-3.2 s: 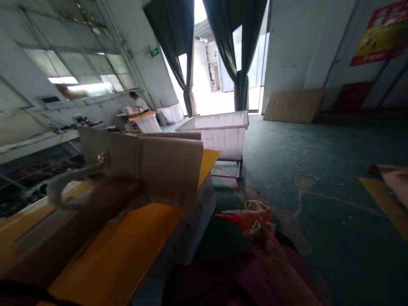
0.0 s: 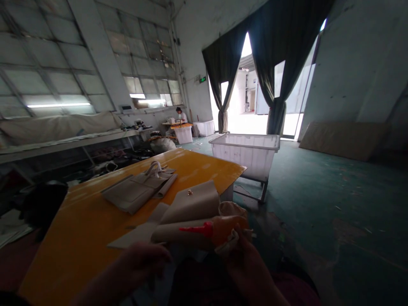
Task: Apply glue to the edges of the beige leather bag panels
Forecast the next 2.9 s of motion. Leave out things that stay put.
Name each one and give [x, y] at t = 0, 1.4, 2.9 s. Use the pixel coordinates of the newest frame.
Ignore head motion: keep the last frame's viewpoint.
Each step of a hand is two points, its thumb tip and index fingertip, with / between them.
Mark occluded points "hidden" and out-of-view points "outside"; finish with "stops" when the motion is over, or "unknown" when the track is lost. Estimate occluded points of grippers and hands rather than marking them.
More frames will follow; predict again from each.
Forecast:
beige leather bag: [185, 217] [191, 204] [191, 208]
orange glue bottle with red nozzle: [224, 229] [260, 226] [244, 207]
left hand: [166, 256]/[170, 259] [174, 183]/[178, 183] [175, 192]/[181, 190]
right hand: [232, 234]/[230, 224] [262, 223]/[263, 226] [244, 206]/[248, 203]

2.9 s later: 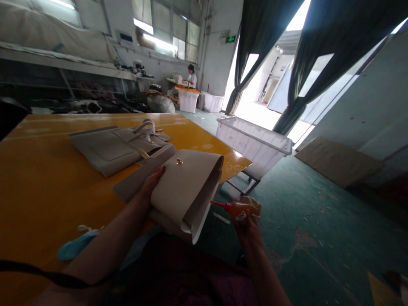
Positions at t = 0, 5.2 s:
beige leather bag: [182, 191] [190, 179]
orange glue bottle with red nozzle: [242, 209] [252, 250]
left hand: [167, 168]/[175, 167] [197, 138]/[198, 139]
right hand: [245, 209]/[246, 204] [264, 248]/[253, 241]

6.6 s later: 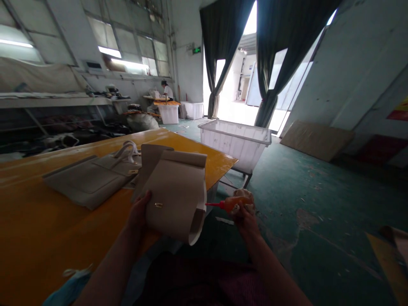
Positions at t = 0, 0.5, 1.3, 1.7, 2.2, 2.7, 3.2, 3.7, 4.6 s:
orange glue bottle with red nozzle: [237, 204] [237, 210] [239, 211] [238, 214] [240, 216] [244, 219] [242, 216] [243, 217] hidden
right hand: [238, 201]/[241, 199] [241, 207]/[242, 205] [241, 208]/[243, 205] [241, 213]/[241, 211] [244, 215]/[244, 214] [245, 218]/[247, 210] stops

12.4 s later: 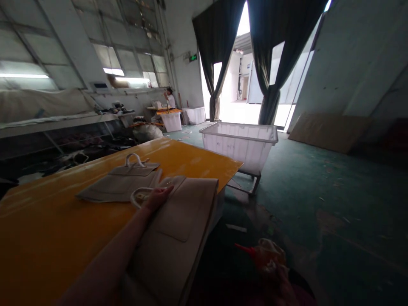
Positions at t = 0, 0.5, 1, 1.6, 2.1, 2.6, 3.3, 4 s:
beige leather bag: [175, 234] [181, 235] [181, 237] [180, 239] [181, 241] [181, 238] [183, 233] [184, 231]
orange glue bottle with red nozzle: hidden [264, 206] [255, 203] [253, 216] [252, 230] [249, 245] [242, 274] outside

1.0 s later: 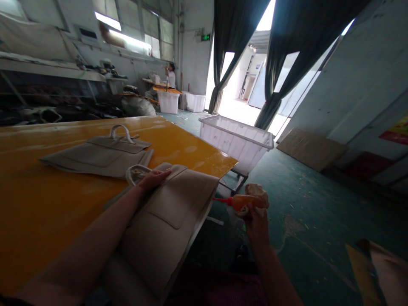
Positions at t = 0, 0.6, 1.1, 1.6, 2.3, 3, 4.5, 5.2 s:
beige leather bag: [166, 224] [165, 226] [165, 229] [166, 225] [169, 220] [169, 219] [167, 206] [167, 206]
orange glue bottle with red nozzle: [247, 202] [244, 215] [241, 228] [237, 242] [226, 268] [217, 300] [253, 242] [240, 233]
right hand: [249, 203]/[255, 198] [246, 216]/[249, 209] [243, 228]/[244, 221] [239, 246]/[238, 238] [226, 276]/[237, 249] [220, 304]/[228, 269] [256, 238]/[252, 233] [247, 232]/[243, 225]

